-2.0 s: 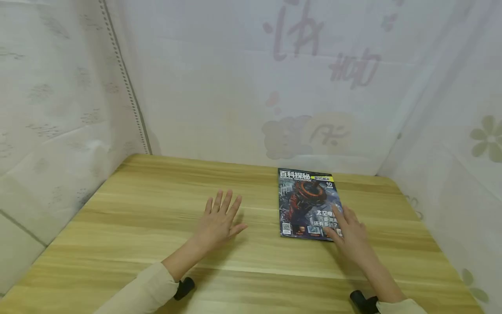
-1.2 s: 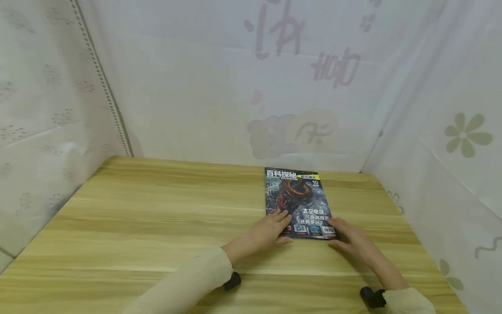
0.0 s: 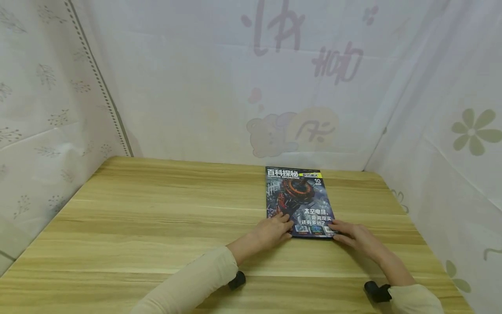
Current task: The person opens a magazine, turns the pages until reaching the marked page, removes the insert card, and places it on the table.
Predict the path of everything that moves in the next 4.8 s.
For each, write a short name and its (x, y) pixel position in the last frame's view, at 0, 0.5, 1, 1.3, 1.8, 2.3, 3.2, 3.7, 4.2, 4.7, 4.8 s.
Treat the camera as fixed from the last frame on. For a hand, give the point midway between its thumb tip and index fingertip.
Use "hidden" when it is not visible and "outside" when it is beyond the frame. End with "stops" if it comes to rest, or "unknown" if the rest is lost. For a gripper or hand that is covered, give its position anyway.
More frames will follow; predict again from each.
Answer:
magazine with a dark blue cover: (300, 201) (301, 201) (300, 201) (299, 201) (299, 201) (298, 202) (279, 196) (267, 197) (266, 201) stops
left hand: (286, 231) (287, 229) (289, 227) (290, 226) (293, 224) (288, 224) (245, 214) (245, 223) (248, 231) (251, 233) (253, 232)
right hand: (327, 233) (331, 224) (324, 230) (316, 233) stops

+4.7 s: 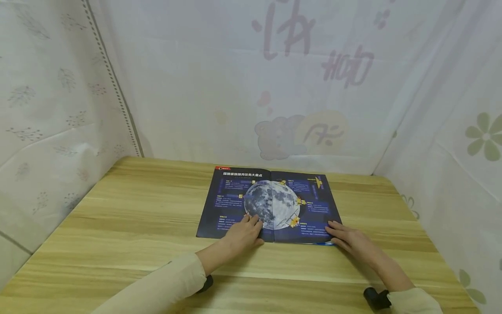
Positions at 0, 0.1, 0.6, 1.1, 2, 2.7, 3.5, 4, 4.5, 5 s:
left hand: (257, 234) (259, 233) (263, 233) (269, 233) (304, 232) (308, 231) (300, 225) (282, 215) (262, 214) (259, 225)
right hand: (325, 237) (325, 237) (328, 240) (332, 242) (334, 233) (340, 228) (326, 235) (323, 239) stops

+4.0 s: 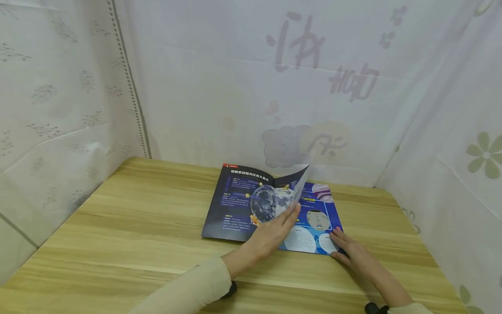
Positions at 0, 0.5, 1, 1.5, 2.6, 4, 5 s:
left hand: (287, 219) (267, 218) (262, 229) (255, 230) (253, 237) (257, 234) (303, 237)
right hand: (326, 245) (326, 246) (326, 245) (326, 245) (327, 246) (337, 248) (340, 238)

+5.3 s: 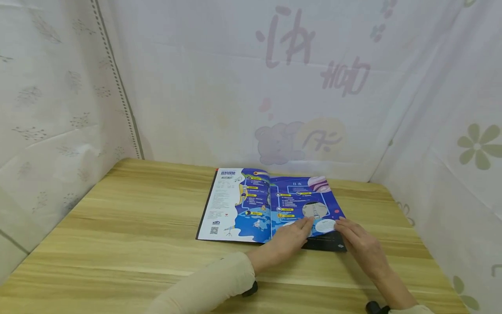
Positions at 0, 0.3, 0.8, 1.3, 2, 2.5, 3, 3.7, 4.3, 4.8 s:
left hand: (304, 230) (306, 230) (306, 230) (306, 230) (304, 228) (302, 227) (279, 215) (251, 228) (248, 227) (243, 231)
right hand: (334, 233) (334, 231) (343, 223) (324, 236) (319, 243) stops

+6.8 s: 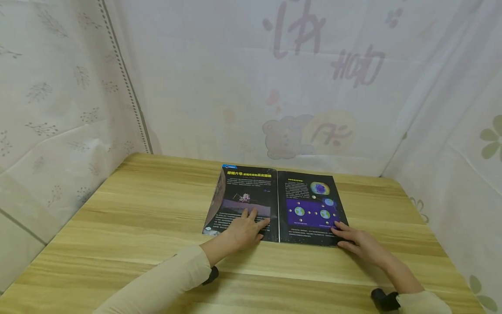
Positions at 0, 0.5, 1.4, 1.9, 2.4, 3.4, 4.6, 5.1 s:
left hand: (260, 230) (261, 230) (265, 230) (294, 233) (310, 236) (311, 228) (286, 207) (264, 204)
right hand: (330, 238) (336, 245) (339, 238) (338, 232) (338, 229) (347, 219) (329, 242) (329, 242)

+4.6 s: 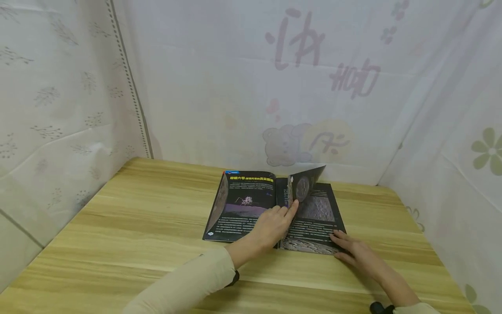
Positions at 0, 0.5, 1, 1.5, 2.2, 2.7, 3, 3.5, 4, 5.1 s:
left hand: (286, 211) (264, 209) (258, 227) (262, 225) (256, 234) (256, 237) (256, 239) (257, 238) (274, 233) (310, 232)
right hand: (327, 247) (328, 248) (328, 247) (328, 248) (328, 246) (329, 246) (330, 246) (336, 249) (337, 240) (337, 227)

